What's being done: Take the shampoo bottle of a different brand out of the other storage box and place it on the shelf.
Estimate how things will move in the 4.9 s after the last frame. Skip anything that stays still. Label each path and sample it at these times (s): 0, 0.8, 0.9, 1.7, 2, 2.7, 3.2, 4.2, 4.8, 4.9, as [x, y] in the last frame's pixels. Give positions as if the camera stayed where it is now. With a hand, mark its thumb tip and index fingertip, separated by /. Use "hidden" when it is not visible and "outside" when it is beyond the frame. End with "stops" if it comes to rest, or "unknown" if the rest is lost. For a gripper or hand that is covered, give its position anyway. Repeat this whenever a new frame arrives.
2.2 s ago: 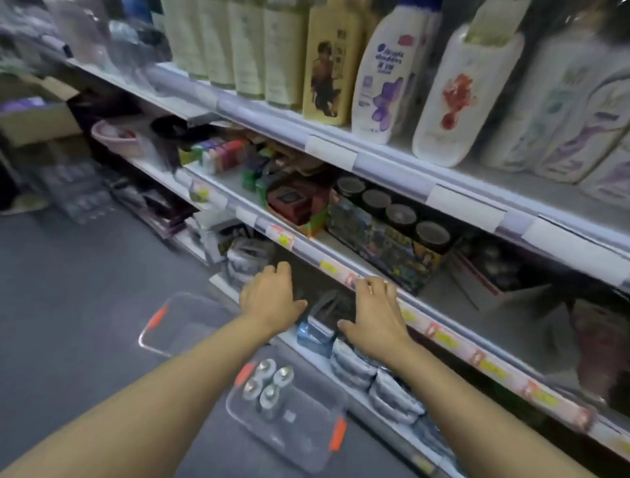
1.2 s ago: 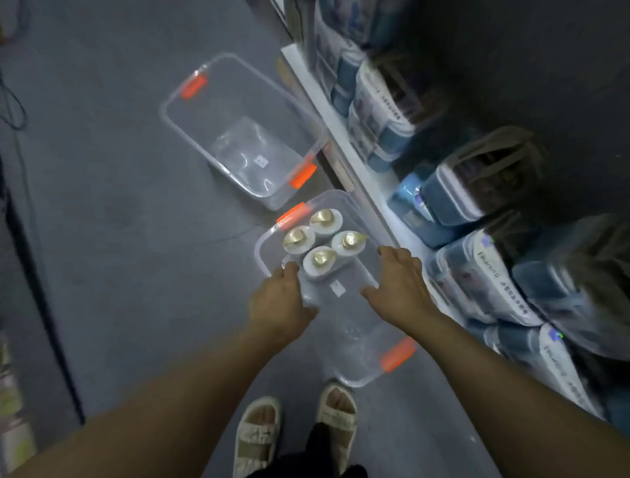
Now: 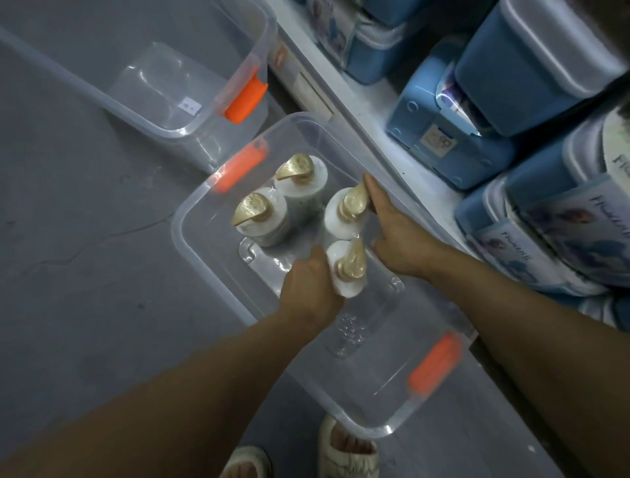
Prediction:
wrapped twin pack of white pump shampoo bottles: [346, 241] [347, 261] [348, 268] [354, 264] [350, 276] hidden hidden hidden hidden hidden
left hand: [341, 290]/[324, 259] [321, 254]/[329, 215] [318, 256]/[319, 219] [345, 254]/[327, 214] [347, 254]/[324, 221] unknown
right hand: [370, 242]/[363, 170] [354, 270]/[361, 241] [367, 276]/[361, 249] [363, 263]/[389, 240] [361, 270]/[378, 245] unknown

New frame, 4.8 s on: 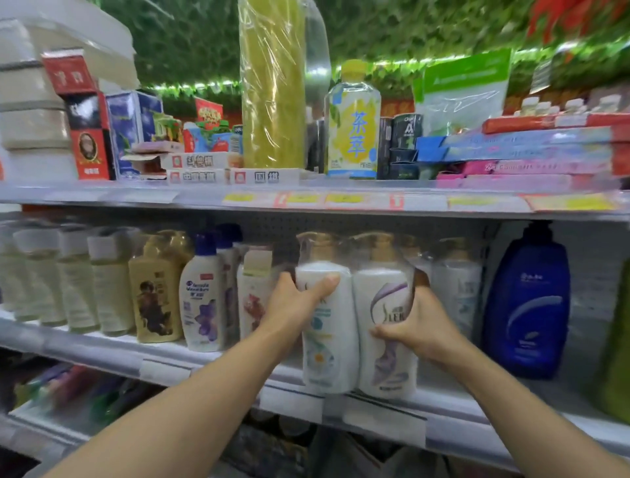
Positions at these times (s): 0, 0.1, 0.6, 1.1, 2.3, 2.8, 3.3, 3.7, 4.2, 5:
wrapped twin pack of white pump shampoo bottles: [355, 323] [360, 319] [356, 316] [344, 313] [317, 310] stops
left hand: [334, 278]/[312, 279] [338, 279]/[316, 281] [338, 280]/[320, 287] [328, 354]/[299, 327] [203, 455]/[185, 416] outside outside outside outside outside
right hand: [374, 332]/[389, 299] [372, 325]/[397, 276] [363, 330]/[384, 281] [360, 354]/[383, 296] [224, 464]/[250, 400] outside outside outside outside outside

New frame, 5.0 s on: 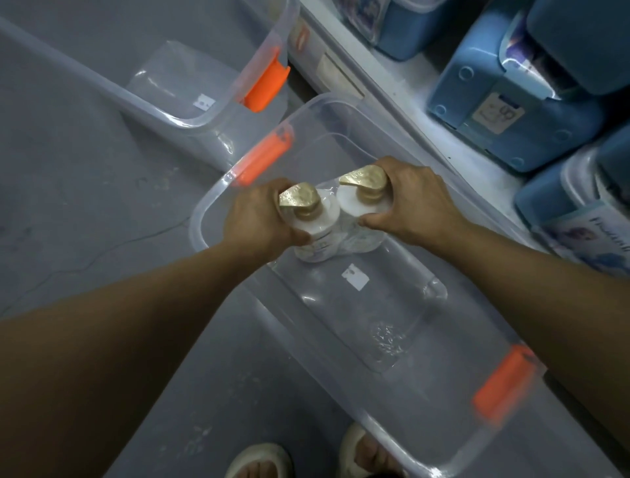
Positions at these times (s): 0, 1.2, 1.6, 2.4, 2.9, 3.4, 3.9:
wrapped twin pack of white pump shampoo bottles: [338, 217] [349, 245] [348, 246] hidden hidden hidden hidden
left hand: [315, 239]/[301, 195] [332, 223]/[311, 209] [333, 200]/[313, 201] unknown
right hand: [355, 219]/[369, 176] [363, 276]/[393, 213] [365, 277]/[391, 229] unknown

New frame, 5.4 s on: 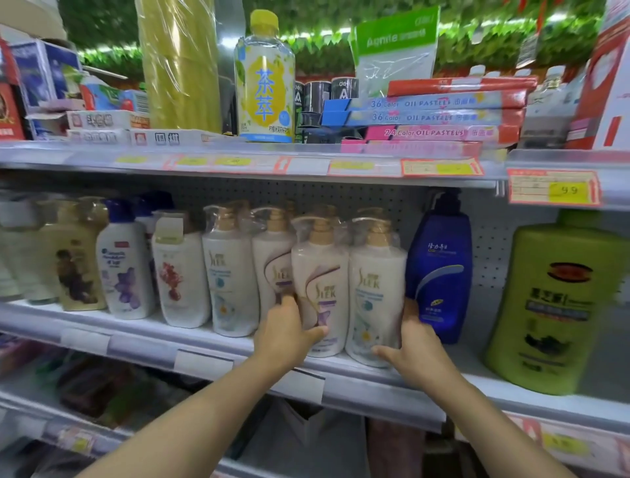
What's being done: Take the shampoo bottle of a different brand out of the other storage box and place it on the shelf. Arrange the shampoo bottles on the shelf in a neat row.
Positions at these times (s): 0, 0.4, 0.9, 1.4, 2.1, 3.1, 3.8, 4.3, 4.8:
left hand: [328, 323]/[296, 311] [316, 331]/[290, 302] [242, 355]/[221, 316] outside outside outside outside outside outside
right hand: [368, 348]/[391, 309] [364, 355]/[396, 302] [291, 367]/[311, 296] [24, 416]/[64, 336] outside outside outside outside/[4, 259] outside/[0, 256]

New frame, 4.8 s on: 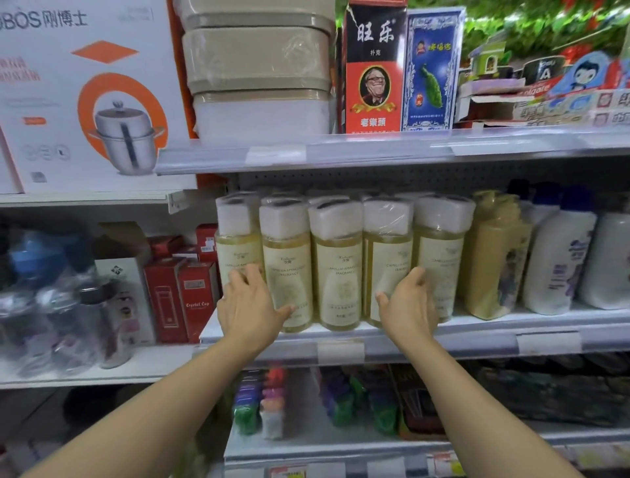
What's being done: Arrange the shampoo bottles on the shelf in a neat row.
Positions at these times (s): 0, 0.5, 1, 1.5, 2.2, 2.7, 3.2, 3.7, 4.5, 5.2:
pale yellow bottle with white cap: [238, 252] [238, 252] [238, 252] [238, 252] [238, 252] [238, 252] [238, 252] [238, 252] [238, 252] [242, 264]
left hand: [296, 300]/[257, 270] [304, 295]/[264, 272] [300, 292]/[268, 279] [344, 286]/[269, 262] [341, 282]/[268, 263] [338, 285]/[266, 264] [338, 285]/[265, 263] [306, 287]/[263, 270] [303, 282]/[262, 270] [256, 293]/[230, 262]
right hand: [381, 290]/[410, 272] [406, 288]/[460, 262] [391, 297]/[445, 258] [384, 297]/[447, 261] [381, 293]/[450, 260] [401, 297]/[446, 273] [402, 298]/[444, 272] [385, 296]/[453, 266] [325, 290]/[354, 276] [280, 292]/[310, 271]

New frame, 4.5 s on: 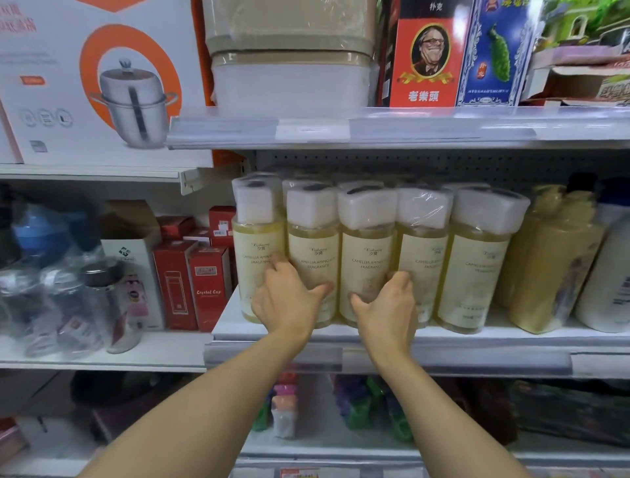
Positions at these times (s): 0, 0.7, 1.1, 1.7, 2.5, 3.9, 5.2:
pale yellow bottle with white cap: hidden [230, 224] [230, 224] [230, 224] [245, 234] stops
left hand: [328, 279]/[283, 264] [275, 289]/[247, 252] [277, 290]/[250, 258] [235, 244]/[242, 243] [252, 250]/[254, 226] [246, 281]/[255, 234] [265, 295]/[254, 264]
right hand: [353, 290]/[388, 276] [303, 289]/[338, 268] [300, 288]/[332, 273] [280, 281]/[312, 257] [236, 278]/[282, 259] [243, 286]/[289, 275] [315, 296]/[349, 282]

